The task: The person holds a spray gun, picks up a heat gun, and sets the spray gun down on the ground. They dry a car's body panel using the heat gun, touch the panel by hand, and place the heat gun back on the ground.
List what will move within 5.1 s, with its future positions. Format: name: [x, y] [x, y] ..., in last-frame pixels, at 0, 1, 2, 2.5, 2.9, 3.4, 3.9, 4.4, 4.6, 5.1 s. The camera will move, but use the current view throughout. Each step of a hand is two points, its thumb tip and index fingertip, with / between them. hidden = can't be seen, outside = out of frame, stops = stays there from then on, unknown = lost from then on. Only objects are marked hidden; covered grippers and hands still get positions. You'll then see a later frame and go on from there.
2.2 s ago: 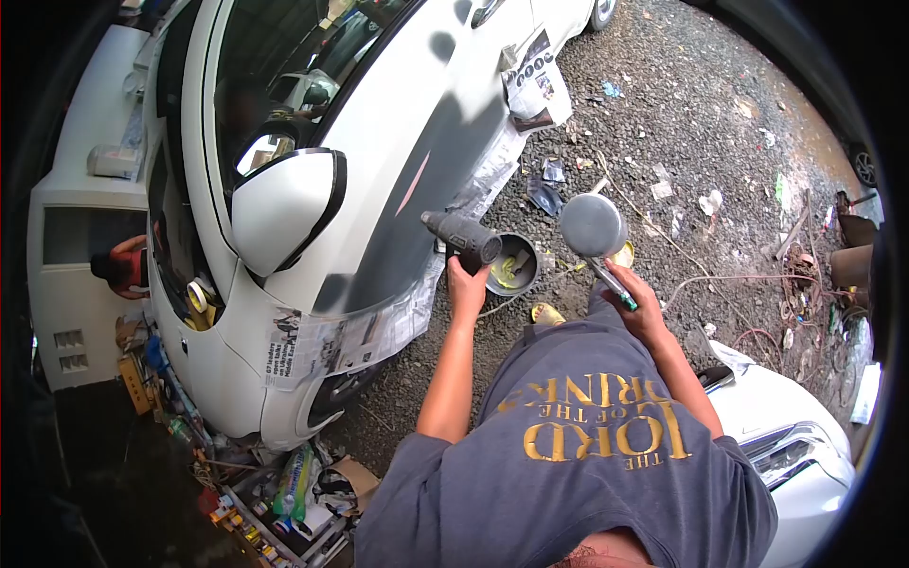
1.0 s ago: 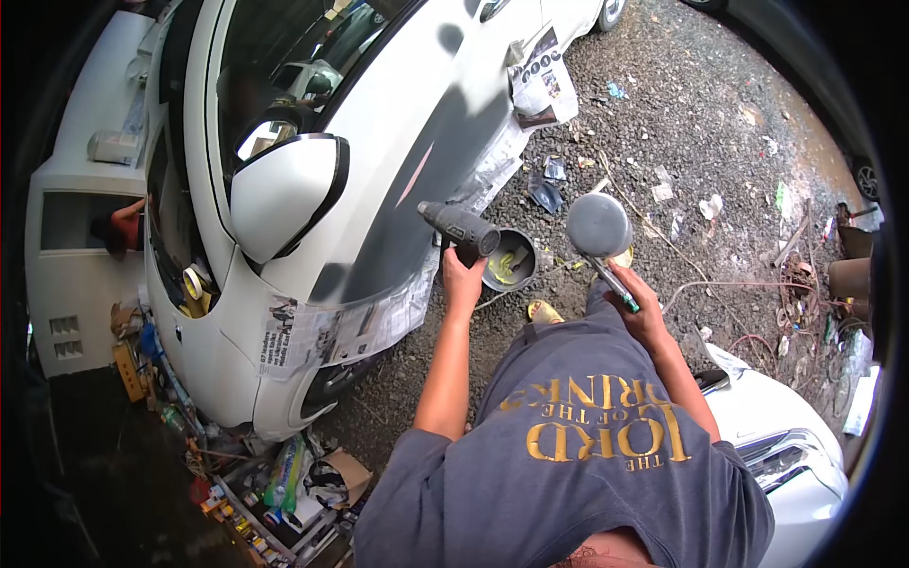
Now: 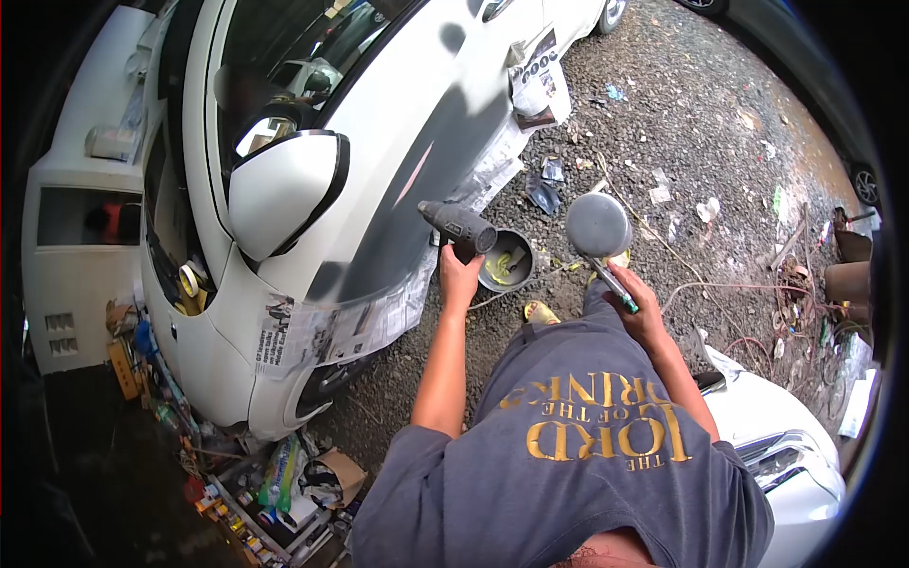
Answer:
silver spray gun with green knobs: [599, 250] [599, 249] [598, 254] [610, 250] [605, 241] [596, 196] [618, 143] [590, 147] [583, 151] [573, 159]
dark gray heat gun: [460, 227] [454, 234] [451, 240] [474, 209] [464, 219] [477, 177] [495, 146] [470, 168] [461, 182] [442, 213]
left hand: [482, 255]/[458, 243] [479, 259]/[455, 251] [475, 265]/[453, 257] [497, 239]/[472, 226] [489, 247]/[465, 235] [499, 208]/[478, 197] [520, 177]/[496, 163] [499, 193]/[473, 188] [491, 203]/[468, 199] [473, 231]/[453, 228]
right hand: [605, 298]/[609, 263] [606, 298]/[610, 263] [604, 303]/[608, 268] [612, 301]/[619, 266] [607, 295]/[611, 260] [607, 252]/[603, 214] [628, 200]/[622, 166] [603, 195]/[595, 166] [596, 197]/[588, 170] [588, 204]/[580, 176]

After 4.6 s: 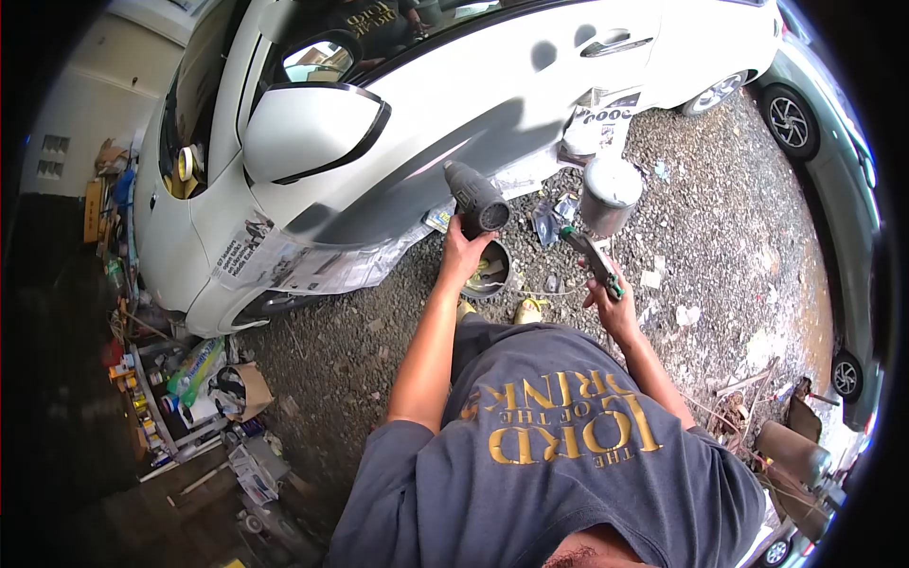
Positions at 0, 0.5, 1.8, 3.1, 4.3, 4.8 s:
silver spray gun with green knobs: [599, 233] [586, 235] [472, 218] [505, 215] [474, 232] [447, 228]
dark gray heat gun: [476, 197] [442, 219] [397, 271] [437, 255] [395, 316] hidden
left hand: [492, 231]/[474, 216] [464, 248]/[447, 235] [419, 312]/[404, 286] [442, 275]/[434, 261] [404, 315]/[392, 322] [444, 262]/[451, 259]
right hand: [587, 280]/[595, 251] [576, 283]/[584, 252] [457, 259]/[468, 244] [492, 239]/[496, 223] [467, 253]/[466, 246] [437, 247]/[442, 244]

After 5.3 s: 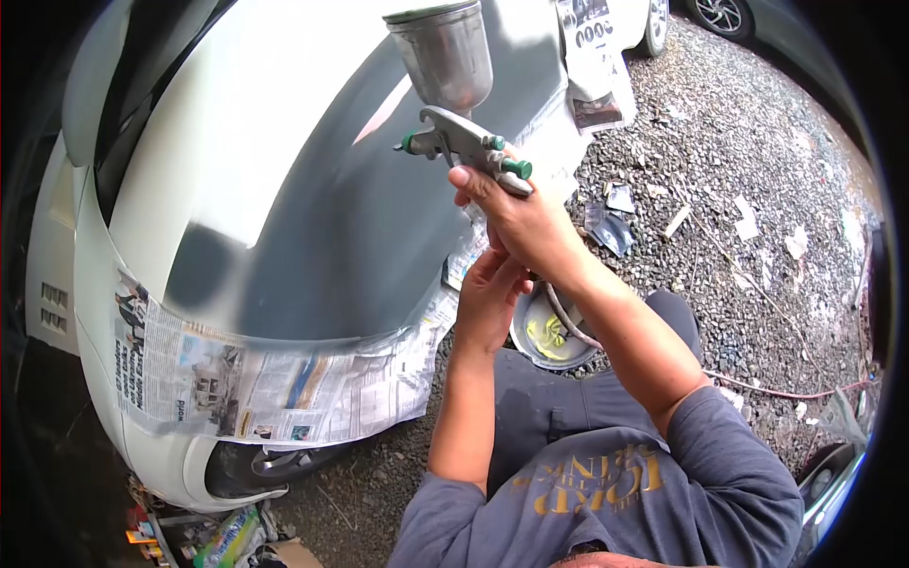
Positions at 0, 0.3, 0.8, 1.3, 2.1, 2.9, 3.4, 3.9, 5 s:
silver spray gun with green knobs: [457, 116] [483, 100] [517, 78] [551, 48] [527, 28] [437, 101] [422, 130] [485, 96] [508, 67]
left hand: [517, 252]/[523, 245] [533, 232]/[537, 224] [560, 224]/[555, 214] [572, 174]/[573, 171] [560, 268]/[561, 257] [546, 328]/[546, 323] stops
right hand: [450, 174]/[471, 181] [473, 147]/[493, 156] [502, 129]/[516, 139] [530, 80]/[540, 97] [511, 60]/[521, 76] [440, 148]/[461, 153] [427, 182]/[446, 181] [478, 145]/[491, 143] [508, 102]/[513, 125]

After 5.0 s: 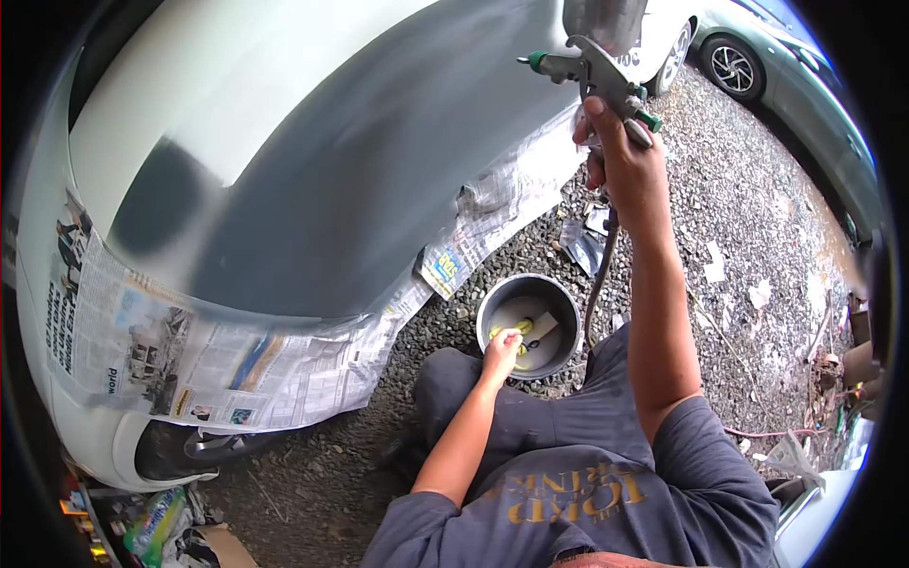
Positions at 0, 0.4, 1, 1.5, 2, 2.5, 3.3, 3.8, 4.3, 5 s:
silver spray gun with green knobs: [602, 64] [609, 55] [619, 56] [585, 76] [571, 86] [527, 111] [575, 85] [582, 58] [620, 30] [591, 15]
right hand: [595, 97]/[581, 121] [603, 96]/[591, 114] [604, 96]/[598, 112] [580, 125]/[571, 143] [571, 136]/[559, 157] [522, 181]/[516, 177] [574, 136]/[564, 156] [589, 100]/[576, 127] [612, 62]/[607, 82] [585, 50]/[587, 72]

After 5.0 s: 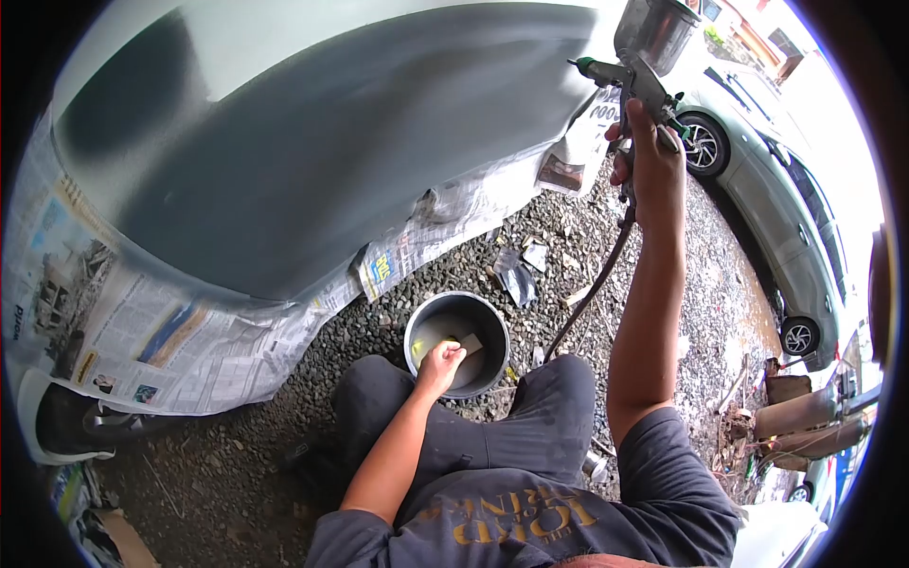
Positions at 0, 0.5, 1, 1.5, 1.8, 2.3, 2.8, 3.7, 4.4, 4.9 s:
silver spray gun with green knobs: [646, 74] [592, 83] [592, 81] [655, 85] [686, 109] [671, 224] [517, 289] [477, 279] stops
dark gray heat gun: [305, 460] [305, 460] [305, 460] [305, 460] [305, 460] [305, 460] [305, 460] [305, 460] [313, 449] [412, 392]
left hand: [464, 350]/[458, 347] [462, 350]/[457, 348] [462, 350]/[457, 348] [463, 352]/[458, 349] [464, 352]/[458, 349] [458, 355]/[453, 350] [376, 402]/[358, 382] [317, 481]/[315, 482] [331, 457]/[312, 461] [430, 439]/[413, 412]
right hand: [631, 101]/[616, 118] [586, 131]/[571, 159] [592, 131]/[571, 164] [646, 115]/[627, 130] [675, 138]/[657, 137] [666, 256]/[672, 230] [552, 300]/[538, 290] [497, 301]/[510, 297] [493, 334]/[494, 323] [537, 450]/[531, 428]

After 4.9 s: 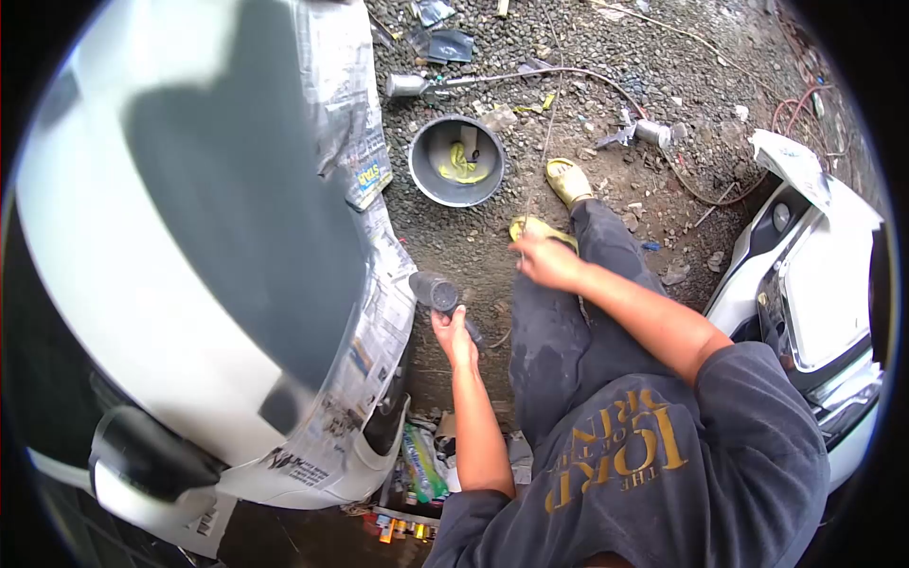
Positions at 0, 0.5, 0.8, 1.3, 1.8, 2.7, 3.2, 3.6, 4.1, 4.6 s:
dark gray heat gun: [436, 293] [442, 326] [483, 354] [466, 323] [420, 285] [425, 301] [408, 308] [403, 302] [384, 321] [373, 338]
left hand: [463, 304]/[448, 294] [483, 367]/[461, 341] [472, 402]/[461, 378] [467, 398]/[464, 379] [442, 393]/[443, 380] [432, 388]/[432, 378] [481, 313]/[482, 308] [480, 309]/[481, 303] [470, 337]/[467, 336] [461, 348]/[460, 346]
right hand: [524, 265]/[513, 248] [470, 372]/[466, 346] [486, 384]/[499, 366] [467, 342]/[473, 314] [414, 304]/[412, 278] [421, 311]/[421, 286] [423, 302]/[421, 287] [398, 304]/[394, 283] [376, 318]/[377, 305] [366, 313]/[374, 304]

